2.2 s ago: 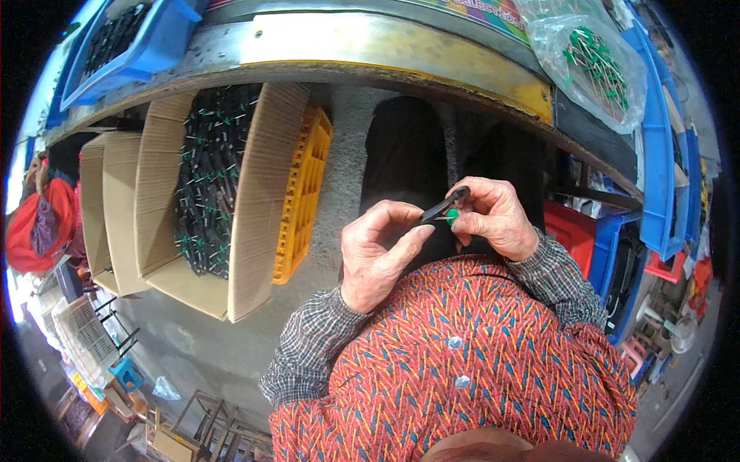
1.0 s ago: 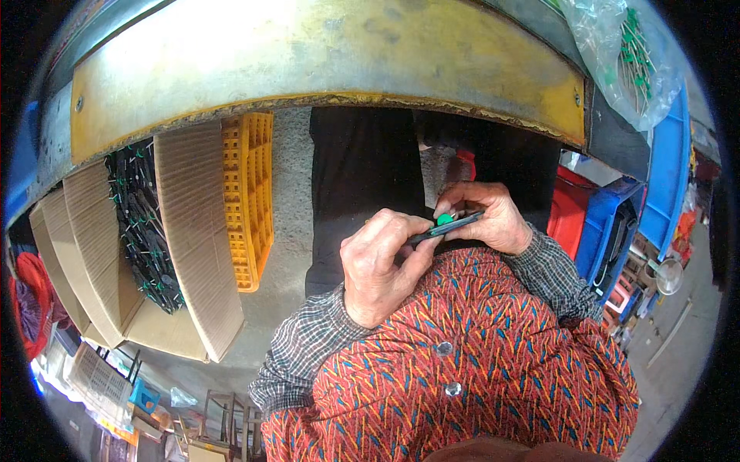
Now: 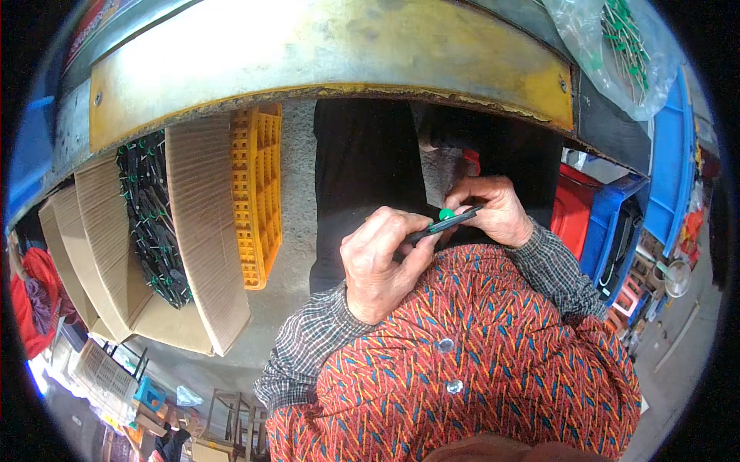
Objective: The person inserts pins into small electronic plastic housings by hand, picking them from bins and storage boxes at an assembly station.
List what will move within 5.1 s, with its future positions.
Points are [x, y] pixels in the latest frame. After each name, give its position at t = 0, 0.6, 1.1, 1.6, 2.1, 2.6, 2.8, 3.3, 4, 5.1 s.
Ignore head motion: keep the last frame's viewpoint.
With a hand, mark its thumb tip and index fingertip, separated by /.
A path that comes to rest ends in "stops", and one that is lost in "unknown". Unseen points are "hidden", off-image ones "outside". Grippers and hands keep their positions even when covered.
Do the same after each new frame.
black plastic housing: [443, 225] [448, 229] [449, 235] [440, 248] [444, 253] [463, 254] [470, 256] [475, 263] [489, 268] hidden
metal pin with green disc: [446, 215] [448, 218] [452, 222] [462, 238] [467, 253] [487, 248] [493, 250] [497, 255] [515, 262] hidden
black plastic housing: hidden hidden hidden hidden hidden hidden hidden hidden [684, 219] [573, 228]
left hand: [429, 233]/[427, 223] [433, 239]/[428, 229] [433, 248]/[430, 239] [446, 259]/[444, 224] [456, 253]/[461, 238] [486, 255]/[491, 239] [491, 258]/[495, 243] [494, 262]/[498, 248] [517, 272]/[515, 251] unknown
right hand: [450, 215]/[447, 211] [455, 217]/[447, 215] [461, 223]/[453, 224] [472, 236]/[467, 230] [491, 261]/[484, 245] [678, 215]/[681, 209] [676, 198]/[679, 193] [656, 184]/[666, 186] [680, 233]/[681, 218] [561, 241]/[562, 226]

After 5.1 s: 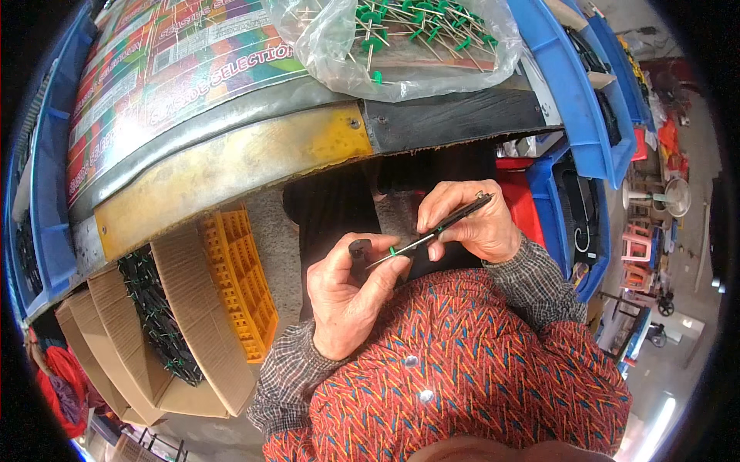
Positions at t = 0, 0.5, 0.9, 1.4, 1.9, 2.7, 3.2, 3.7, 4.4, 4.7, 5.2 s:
black plastic housing: hidden [353, 262] [353, 264] [357, 266] [361, 268] [346, 255] [349, 249] [352, 243] [357, 254] [362, 257] [369, 260]
metal pin with green disc: hidden [386, 252] [386, 253] [388, 255] [387, 254] [380, 249] [383, 244] [386, 239] [385, 246] [400, 241] [390, 255]
black plastic housing: [449, 222] [442, 222] [440, 225] [437, 228] [431, 227] [437, 213] [438, 214] [437, 219] [419, 220] [408, 214] [415, 241]

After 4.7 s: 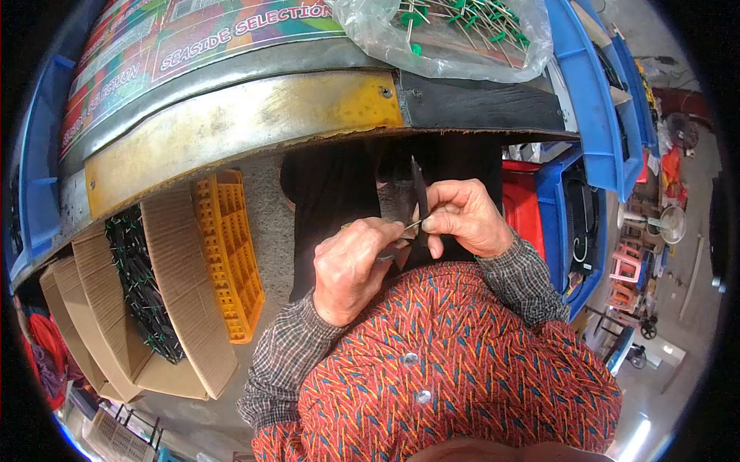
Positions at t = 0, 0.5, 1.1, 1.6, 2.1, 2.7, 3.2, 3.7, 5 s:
black plastic housing: [369, 240] [375, 244] [354, 241] [353, 237] [354, 233] [385, 258] [374, 258] [379, 249] [382, 264]
metal pin with green disc: [410, 226] [399, 240] [386, 234] [392, 233] [389, 223] [388, 224] [379, 226] [377, 230] [381, 238]
black plastic housing: [421, 200] [426, 228] [411, 212] [403, 203] [387, 185] [389, 184] [377, 188] [373, 209] [374, 228]
left hand: [399, 248]/[397, 231] [400, 247]/[394, 233] [395, 244]/[388, 225] [372, 236]/[387, 222] [382, 233]/[378, 192] [388, 240]/[367, 162] [371, 212]/[361, 163] [337, 199]/[355, 192] [368, 232]/[365, 211]
right hand: [425, 223]/[420, 221] [430, 226]/[419, 203] [427, 220]/[417, 215] [421, 218]/[415, 215] [386, 276]/[412, 169] [387, 253]/[406, 177] [384, 256]/[392, 188] [384, 251]/[382, 207] [394, 241]/[390, 231]

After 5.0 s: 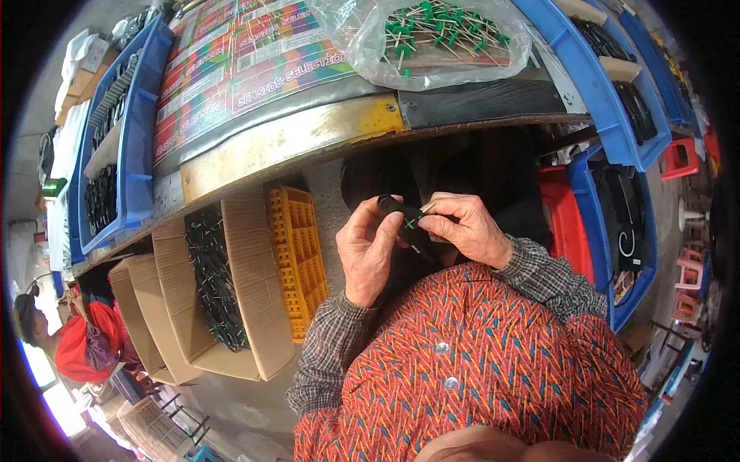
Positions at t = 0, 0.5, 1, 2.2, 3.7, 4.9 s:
left hand: [397, 216]/[396, 201] [397, 216]/[396, 201] [397, 213]/[400, 202] [388, 202]/[401, 204] stops
right hand: [422, 225]/[421, 220] [419, 224]/[420, 230] [420, 225]/[421, 228] [414, 226]/[415, 227] [411, 235]/[413, 235] [412, 242]/[406, 229]

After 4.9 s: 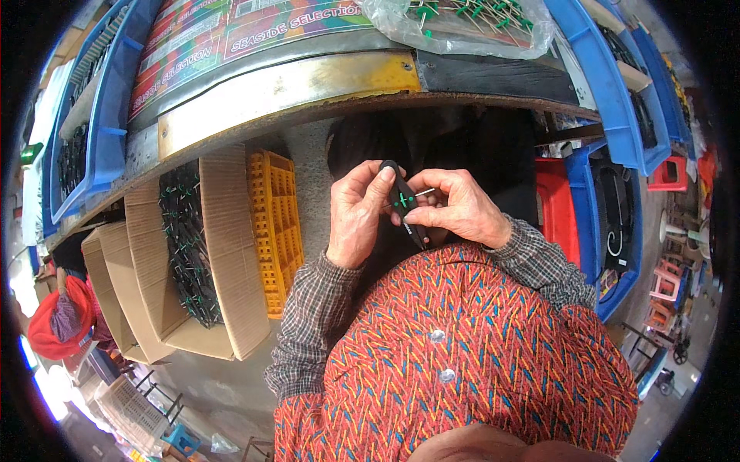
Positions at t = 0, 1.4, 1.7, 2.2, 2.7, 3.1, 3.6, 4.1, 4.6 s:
black plastic housing: [407, 228] [329, 231] [193, 259] hidden hidden hidden hidden hidden hidden
metal pin with green disc: [402, 201] [330, 211] hidden hidden hidden hidden hidden hidden hidden
black plastic housing: [401, 196] [330, 212] [195, 250] hidden hidden hidden hidden hidden hidden
black plastic housing: hidden hidden hidden hidden hidden hidden hidden [59, 125] [140, 108]
left hand: [388, 171]/[400, 174] [316, 183]/[319, 179] [182, 227]/[179, 225] [194, 280]/[190, 277] [136, 251]/[131, 245] [84, 156]/[82, 148] [93, 137]/[94, 133] [64, 128]/[63, 125] [141, 110]/[141, 103]
right hand: [411, 216]/[405, 201] [412, 207]/[409, 198] [411, 203]/[408, 197] [407, 198]/[405, 196] [406, 203]/[405, 200] [404, 203]/[404, 199] [407, 203]/[408, 193] [495, 63]/[501, 57] [474, 26]/[483, 27]

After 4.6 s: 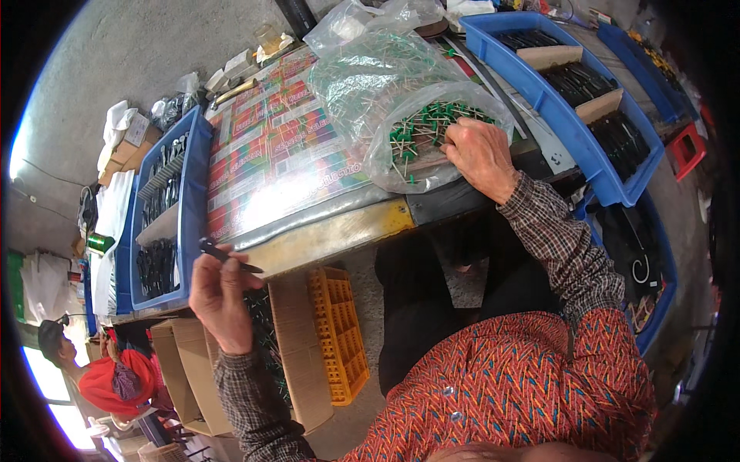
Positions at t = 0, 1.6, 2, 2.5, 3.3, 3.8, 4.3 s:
black plastic housing: [229, 258] [393, 298] [394, 296] [395, 295] [396, 295] [397, 293] [404, 303]
metal pin with green disc: hidden [432, 292] [433, 290] [434, 290] [436, 288] [440, 287] [453, 288]
left hand: [230, 259]/[229, 254] [410, 300]/[414, 302] [412, 297]/[415, 300] unknown
right hand: [449, 146]/[457, 142] [449, 288]/[457, 286] [449, 288]/[454, 285] [449, 285]/[455, 284] [448, 285]/[455, 285] [443, 295]/[438, 280] [450, 299]/[456, 287]

